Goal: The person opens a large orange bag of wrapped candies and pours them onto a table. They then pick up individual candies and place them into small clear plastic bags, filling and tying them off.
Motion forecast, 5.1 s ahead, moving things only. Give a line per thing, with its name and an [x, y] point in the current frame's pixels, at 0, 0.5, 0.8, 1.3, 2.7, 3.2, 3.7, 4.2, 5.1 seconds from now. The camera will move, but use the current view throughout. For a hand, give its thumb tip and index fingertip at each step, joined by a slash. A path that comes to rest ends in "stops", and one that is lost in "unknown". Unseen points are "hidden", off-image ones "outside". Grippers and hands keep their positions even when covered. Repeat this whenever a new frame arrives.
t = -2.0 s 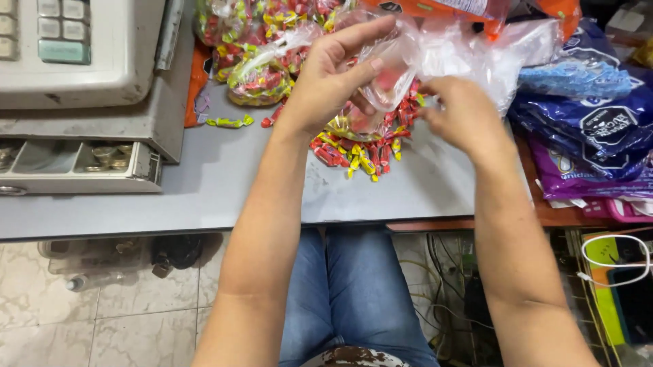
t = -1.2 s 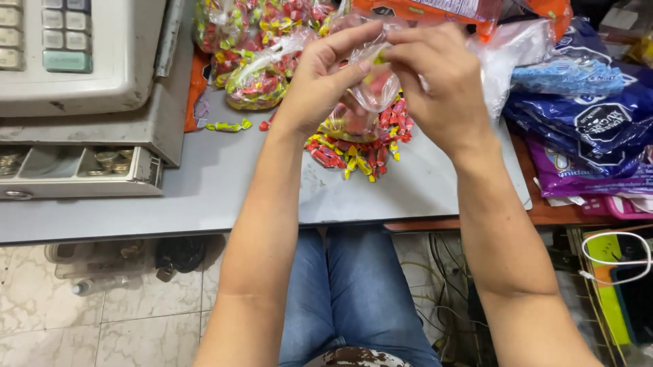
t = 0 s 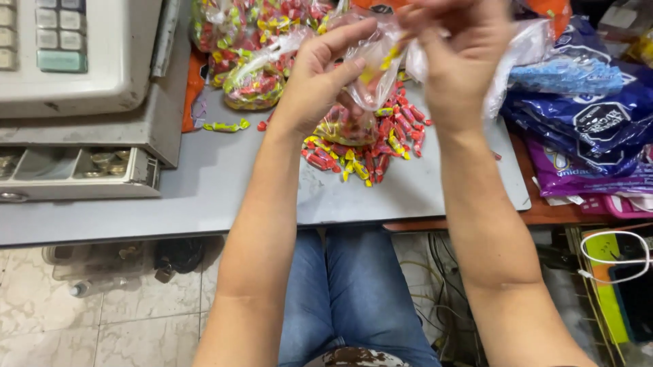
small clear plastic candy bag: [359, 97] [354, 97] [358, 96] [357, 98] [357, 100] [330, 82] [334, 75] [336, 76] [336, 83]
red wrapped candy: hidden [420, 132] [419, 108] hidden hidden hidden hidden hidden hidden
left hand: [364, 65]/[373, 24] [358, 64]/[369, 20] [363, 65]/[373, 24] [360, 65]/[371, 20] [357, 67]/[374, 28] [330, 25]/[338, 25] [326, 26]/[329, 3] [331, 33]/[333, 0] [322, 54]/[345, 11]
right hand: [407, 5]/[427, 13] [423, 141]/[423, 125] [420, 67]/[438, 57] [429, 114]/[419, 106] [393, 44]/[417, 42] [350, 144]/[357, 111] [351, 121]/[347, 95] [403, 59]/[398, 56] [353, 36]/[358, 20]

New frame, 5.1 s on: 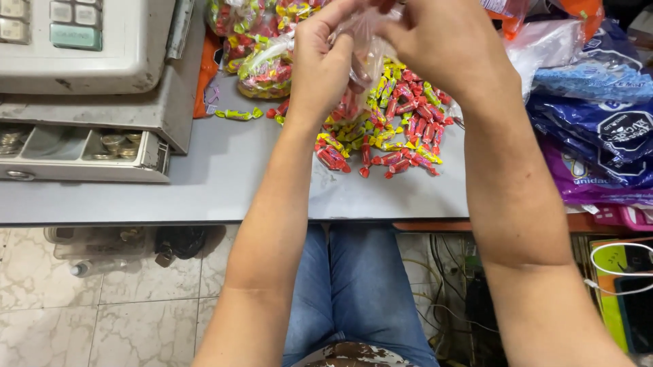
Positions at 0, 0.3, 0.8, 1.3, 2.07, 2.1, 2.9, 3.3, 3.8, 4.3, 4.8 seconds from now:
red and yellow wrapped candies: hidden hidden [420, 28] [405, 12] hidden hidden hidden hidden hidden hidden hidden
red wrapped candy: [365, 156] [365, 156] [365, 156] [365, 156] [365, 156] [365, 156] [367, 152] [381, 28] hidden hidden hidden
left hand: [347, 42]/outside [344, 33]/outside [347, 34]/outside [351, 35]/[367, 2] [345, 33]/outside [344, 35]/outside [347, 41]/[368, 1] [349, 40]/[369, 7] [348, 22]/[360, 9] [352, 37]/outside [346, 36]/[366, 11]
right hand: [380, 24]/[386, 8] [381, 94]/[382, 69] [431, 10]/[439, 16] [398, 19]/[382, 14] [382, 91]/[368, 61] [379, 98]/[358, 58] [366, 157]/[364, 143] [378, 23]/[394, 30] [411, 147]/[391, 142] [401, 49]/[447, 39] [389, 140]/[380, 134]

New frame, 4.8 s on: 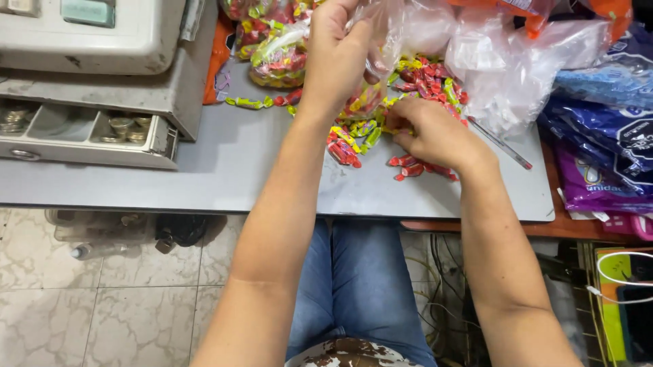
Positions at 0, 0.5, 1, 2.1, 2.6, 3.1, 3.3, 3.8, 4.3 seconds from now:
small clear plastic candy bag: [372, 69] [379, 72] [377, 76] [432, 58] outside outside outside outside [416, 58]
left hand: [368, 26]/[390, 0] [372, 35]/outside [356, 25]/[388, 5] [417, 34]/[471, 71] outside/[401, 31] [393, 11]/[403, 28] [394, 18]/[390, 19] [370, 38]/[386, 27] [413, 30]/[416, 27]
right hand: [402, 137]/[394, 130] [402, 29]/[409, 29] [369, 86]/[368, 62] [454, 73]/[434, 78] [461, 26]/[446, 63] [429, 34]/[426, 13] [394, 57]/[393, 63] [430, 34]/[429, 41] [432, 28]/[428, 39]

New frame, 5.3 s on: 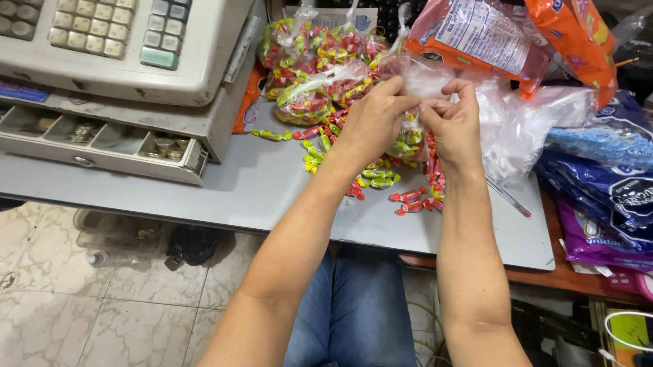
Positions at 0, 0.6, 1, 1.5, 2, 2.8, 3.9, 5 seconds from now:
small clear plastic candy bag: [407, 135] [404, 129] [395, 127] [423, 142] [306, 30] [306, 45] stops
small clear plastic bag: hidden hidden hidden hidden hidden [486, 108] [490, 108] [455, 120]
left hand: [406, 110]/[418, 111] [403, 107]/[396, 110] [414, 93]/[416, 101] [430, 132]/[416, 142] [358, 34]/[360, 14] [471, 94]/[484, 89] [486, 93]/[495, 87] [436, 68]/[415, 61]
right hand: [419, 107]/[444, 91] [411, 107]/[424, 92] [409, 101]/[405, 96] [477, 80]/[465, 90] [546, 91]/[551, 89] [490, 100]/[504, 92] [506, 101]/[507, 89] [560, 112]/[504, 57]

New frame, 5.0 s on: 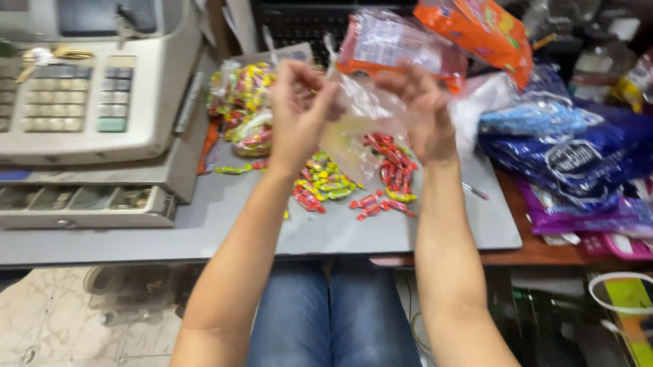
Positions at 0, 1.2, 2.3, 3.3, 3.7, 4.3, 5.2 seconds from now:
small clear plastic bag: [365, 124] [342, 108] [325, 134] [343, 111] [346, 118] [298, 106] [338, 147]
left hand: [336, 85]/[315, 84] [302, 96]/[288, 83] [352, 118]/[338, 132] [325, 127]/[314, 115] [322, 127]/[325, 124] [263, 101]/[276, 79] [330, 133]/[334, 100]
right hand: [441, 101]/[398, 64] [371, 104]/[393, 74] [351, 119]/[371, 99] [366, 111]/[377, 99] [372, 112]/[384, 97] [344, 139]/[354, 142] [364, 128]/[367, 118]

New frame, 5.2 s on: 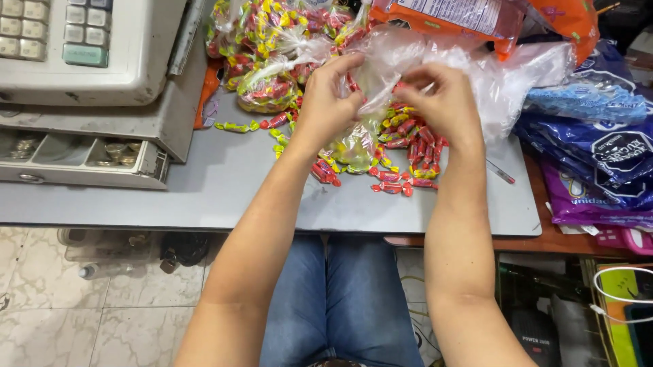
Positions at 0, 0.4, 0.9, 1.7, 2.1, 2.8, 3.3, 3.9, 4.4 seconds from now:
small clear plastic bag: [365, 114] [364, 111] [359, 124] [369, 90] [362, 85] [353, 81] [341, 74] [357, 84] [374, 106]
yellow-green wrapped candy: hidden hidden hidden hidden hidden hidden hidden [403, 72] [382, 102]
left hand: [357, 96]/[367, 54] [356, 92]/[369, 55] [368, 95]/[373, 60] [358, 93]/[366, 51] [354, 87]/[361, 39] [356, 72]/[354, 28] [336, 64]/[336, 25] [356, 83]/[360, 38] [362, 107]/[388, 73]
right hand: [395, 93]/[400, 81] [385, 116]/[385, 115] [373, 90]/[372, 75] [425, 63]/[446, 61] [412, 60]/[425, 49] [360, 100]/[357, 106] [367, 99]/[360, 90] [389, 73]/[402, 51] [374, 112]/[372, 102]

